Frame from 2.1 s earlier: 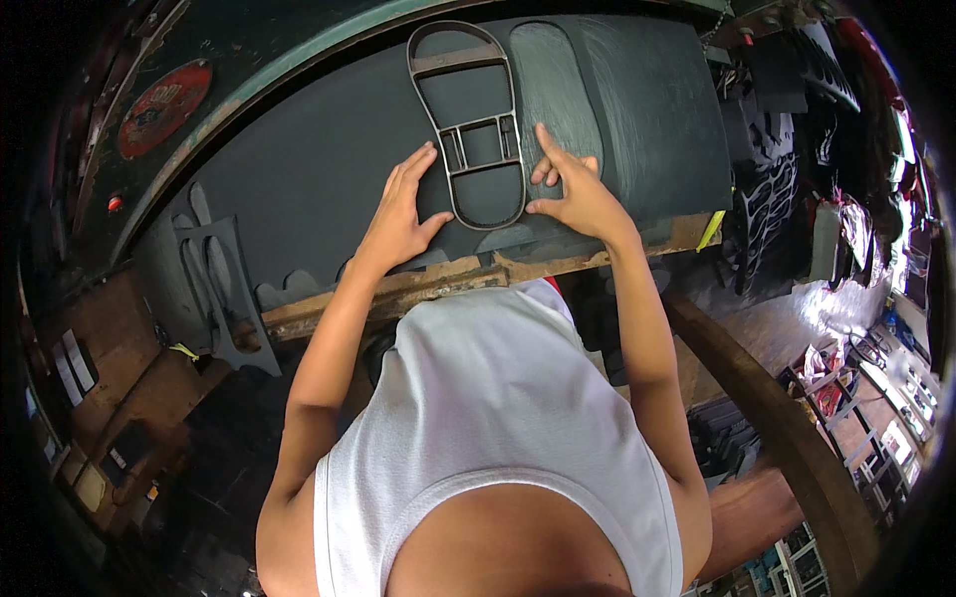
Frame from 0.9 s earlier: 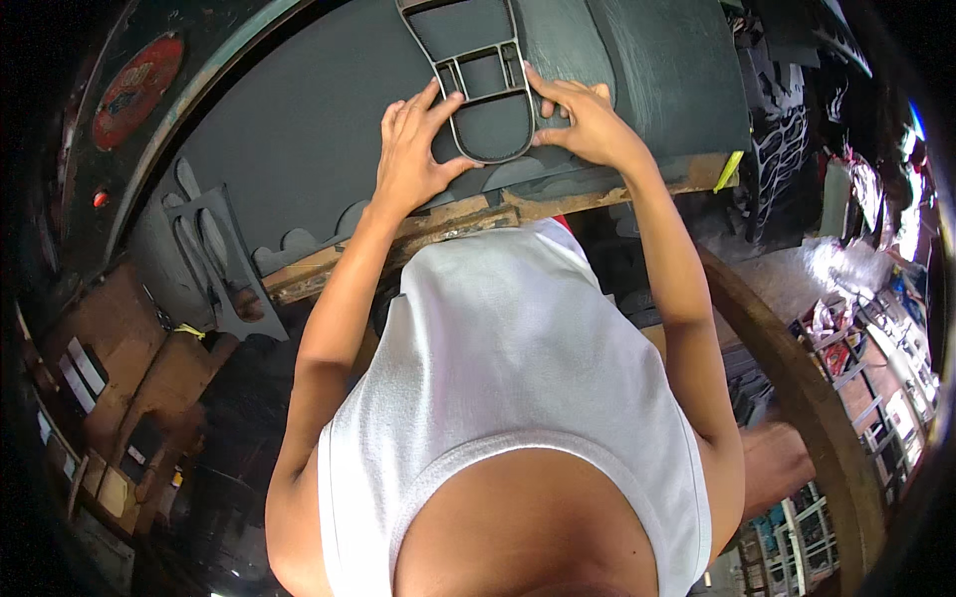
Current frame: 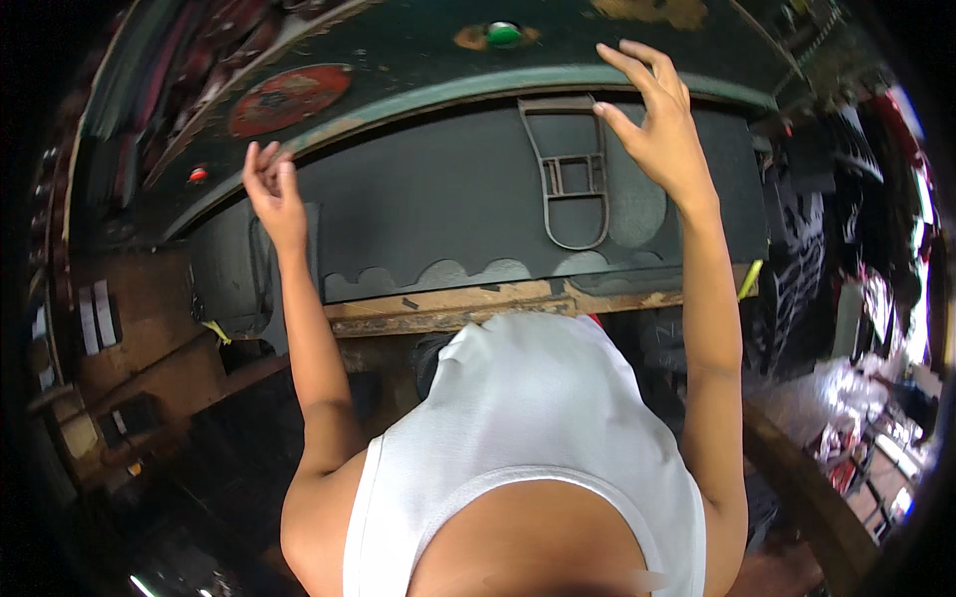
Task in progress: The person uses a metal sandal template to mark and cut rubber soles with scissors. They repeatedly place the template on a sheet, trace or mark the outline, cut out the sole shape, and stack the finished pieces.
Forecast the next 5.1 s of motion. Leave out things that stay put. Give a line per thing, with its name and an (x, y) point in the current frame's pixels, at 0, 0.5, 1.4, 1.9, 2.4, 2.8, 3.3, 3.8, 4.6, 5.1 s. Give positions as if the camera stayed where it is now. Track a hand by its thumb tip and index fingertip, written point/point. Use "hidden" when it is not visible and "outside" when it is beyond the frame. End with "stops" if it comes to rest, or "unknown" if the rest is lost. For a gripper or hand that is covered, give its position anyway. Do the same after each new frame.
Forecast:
metal sandal-shaped cutting template: (569, 172) (569, 172) (569, 172) (569, 172) (569, 172) (569, 172) (569, 172) (569, 172) (569, 172) (605, 271)
wood-edged sliding cutting board: (478, 254) (478, 254) (478, 254) (478, 254) (478, 254) (482, 264) (464, 234) (449, 201) (478, 258) (469, 256)
left hand: (284, 165)/(256, 146) (173, 221)/(169, 227) (173, 286)/(156, 266) (173, 286)/(160, 266) (184, 294)/(168, 286) (380, 302)/(379, 295) (375, 284)/(377, 276) (373, 271)/(369, 262) (431, 343)/(426, 340) (494, 332)/(497, 336)
right hand: (605, 106)/(604, 47) (528, 94)/(494, 25) (494, 208)/(544, 138) (509, 190)/(545, 129) (517, 266)/(528, 231) (505, 307)/(519, 277) (494, 294)/(514, 261) (490, 285)/(514, 249) (550, 342)/(559, 299) (631, 363)/(630, 294)

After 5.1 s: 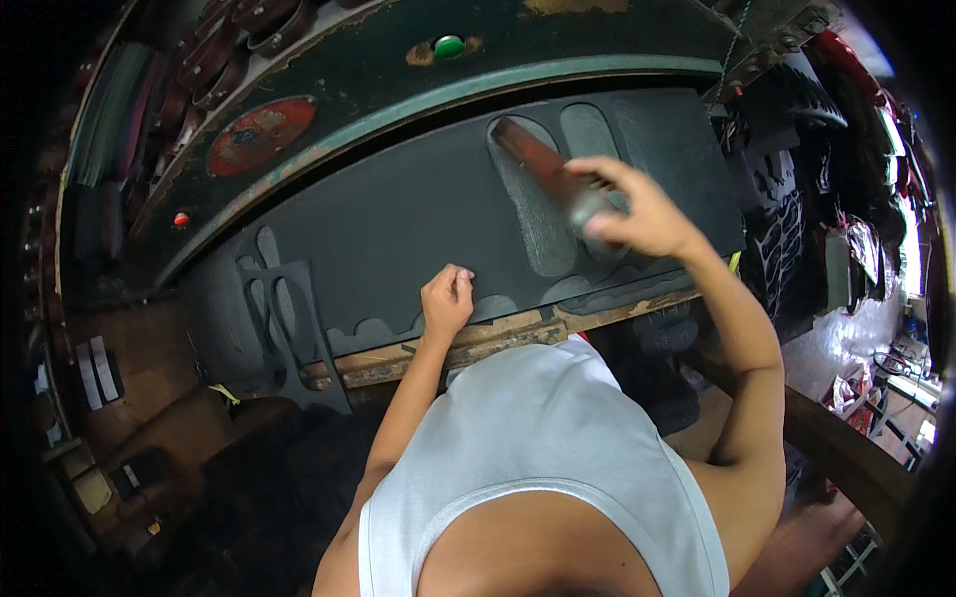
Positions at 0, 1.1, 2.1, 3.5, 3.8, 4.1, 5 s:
metal sandal-shaped cutting template: (556, 179) (470, 199) (553, 123) (586, 110) stops
dark gray rubber sole: hidden (466, 189) (441, 197) (428, 145) (442, 156) (448, 151) (476, 147)
left hand: (462, 272)/(466, 278) (492, 296)/(478, 286) (406, 240)/(401, 214) (406, 219)/(391, 209) (416, 210)/(421, 216) (425, 225)/(413, 232) (422, 254)/(424, 252)
right hand: (591, 229)/(575, 174) (491, 236)/(468, 224) (552, 155)/(563, 118) (443, 116)/(447, 57) (435, 184)/(422, 166) (428, 198)/(429, 196) (481, 157)/(508, 128)

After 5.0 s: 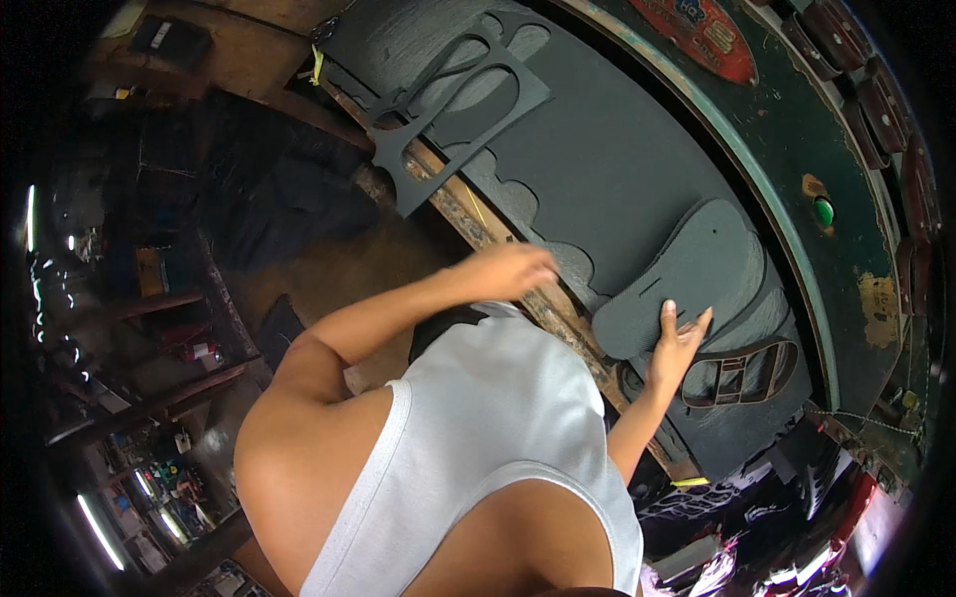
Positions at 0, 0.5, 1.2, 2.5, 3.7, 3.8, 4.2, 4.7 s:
dark gray rubber sole: (675, 281) (672, 256) (675, 275) (675, 247) (674, 250) (688, 260) (712, 265) (684, 256)
thin yellow marking stick: (475, 204) (475, 211) (475, 221) (562, 264) (562, 241) (585, 246) (596, 278) (588, 293)
left hand: (548, 279)/(548, 271) (483, 230)/(476, 212) (476, 229)/(479, 221) (612, 264)/(600, 261) (613, 251)/(602, 255) (616, 255)/(617, 259) (629, 300)/(644, 275) (624, 294)/(612, 292)
right hand: (669, 301)/(703, 300) (673, 279)/(706, 260) (677, 293)/(719, 267) (662, 253)/(687, 257) (667, 256)/(686, 257) (678, 267)/(687, 259) (677, 258)/(680, 246) (660, 261)/(664, 253)

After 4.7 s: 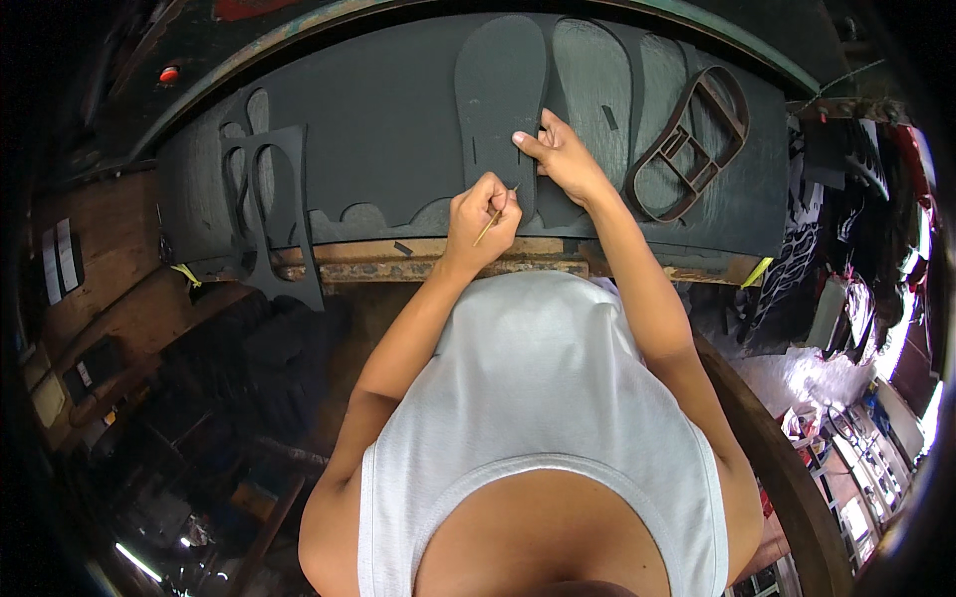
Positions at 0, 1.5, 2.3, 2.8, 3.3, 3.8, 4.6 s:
dark gray rubber sole: (500, 116) (575, 128) (524, 157) (495, 140) stops
black-handled scissors: hidden hidden hidden (164, 232) (173, 225) (173, 321) (251, 278)
thin yellow marking stick: (494, 218) (461, 248) (469, 249) stops
rubber offcut with sole-shaped holes: (272, 212) (272, 212) (180, 216) hidden hidden hidden hidden
small dark rubber trimming: hidden hidden hidden (242, 229) (242, 229) (232, 219) (204, 235)
left hand: (510, 193)/(497, 204) (460, 253)/(457, 239) (135, 270)/(124, 257) (173, 236)/(162, 228) (183, 232)/(178, 228) (188, 296)/(179, 285) (284, 275)/(292, 262)
right hand: (511, 134)/(513, 122) (589, 145)/(605, 129) (548, 159)/(556, 129) (398, 162)/(404, 125) (267, 240)/(253, 223) (233, 229)/(233, 211) (208, 243)/(209, 227)

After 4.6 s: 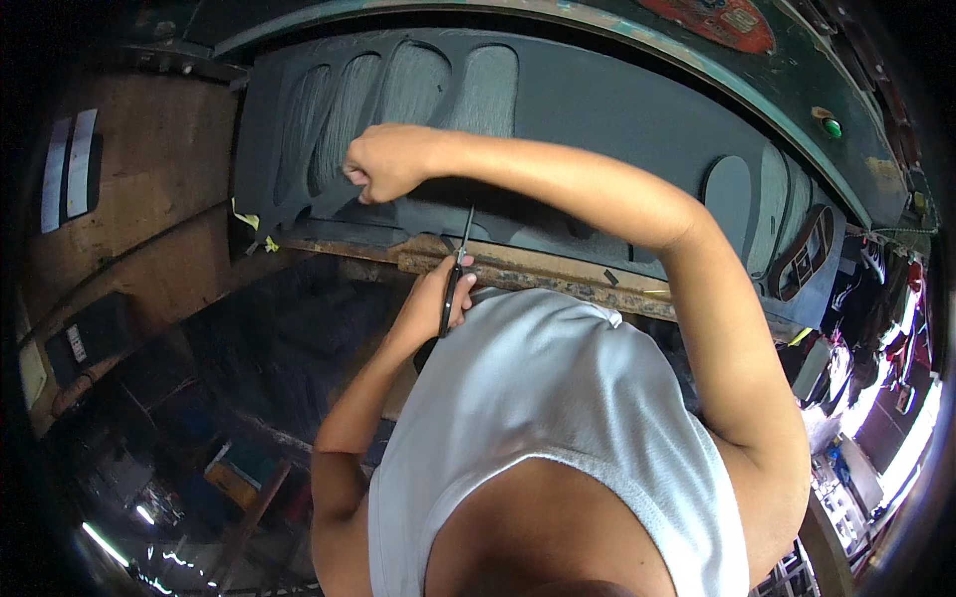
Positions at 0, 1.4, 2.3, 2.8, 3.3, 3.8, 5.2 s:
dark gray rubber sole: (727, 206) (727, 206) (727, 206) (711, 233) (847, 212) hidden hidden
black-handled scissors: (456, 272) (471, 146) (630, 212) (588, 199) (588, 199) (588, 199) (678, 227)
small dark rubber trimming: (358, 191) (418, 209) hidden hidden hidden hidden hidden
left hand: (470, 274)/(469, 258) (485, 164)/(477, 144) (636, 231)/(616, 200) (667, 283)/(646, 259) (782, 229)/(790, 196) unknown
right hand: (369, 203)/(375, 183) (446, 227)/(431, 200) (775, 295)/(785, 291) (689, 279)/(708, 256) (731, 288)/(743, 259) (733, 285)/(741, 277) (749, 277)/(761, 255)

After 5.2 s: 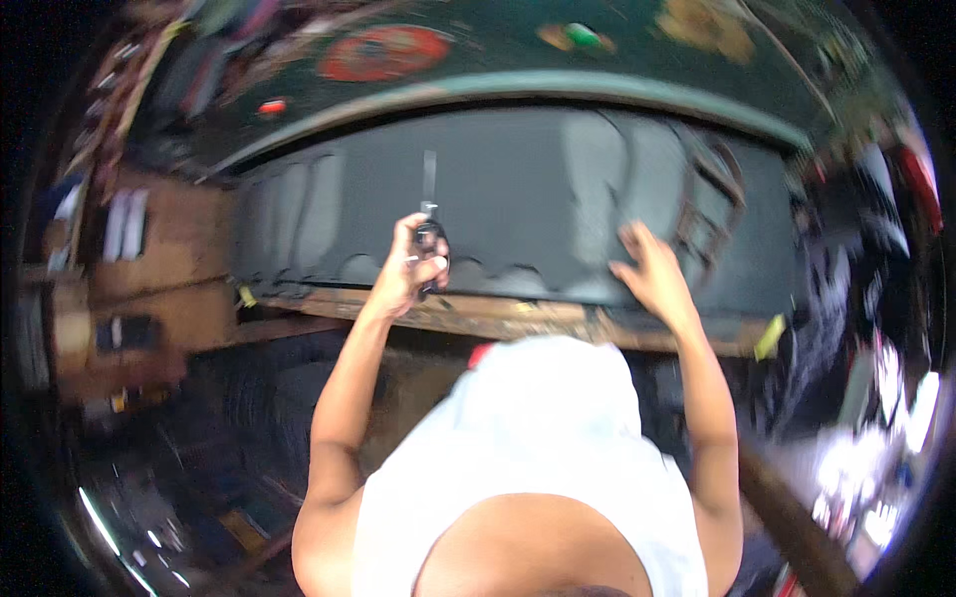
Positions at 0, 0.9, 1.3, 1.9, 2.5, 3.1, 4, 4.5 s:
black-handled scissors: (429, 227) (565, 293) (530, 289) (578, 164) (493, 187) (385, 197) (371, 201) (380, 210)
large dark gray rubber sheet: (456, 194) (456, 194) (456, 194) (456, 194) (456, 194) (511, 191) (908, 390) hidden
narrow dark rubber strip: (627, 179) (641, 209) (649, 205) (670, 224) hidden hidden hidden hidden
left hand: (439, 257)/(434, 224) (578, 291)/(590, 304) (561, 257)/(569, 285) (585, 159)/(601, 167) (520, 177)/(512, 175) (403, 194)/(402, 182) (390, 192)/(384, 180) (399, 207)/(393, 194)
right hand: (617, 269)/(628, 238) (619, 253)/(638, 233) (638, 284)/(648, 254) (652, 300)/(668, 278) (629, 285)/(625, 263) (531, 239)/(541, 258) (892, 408)/(893, 398) (847, 227)/(839, 243)

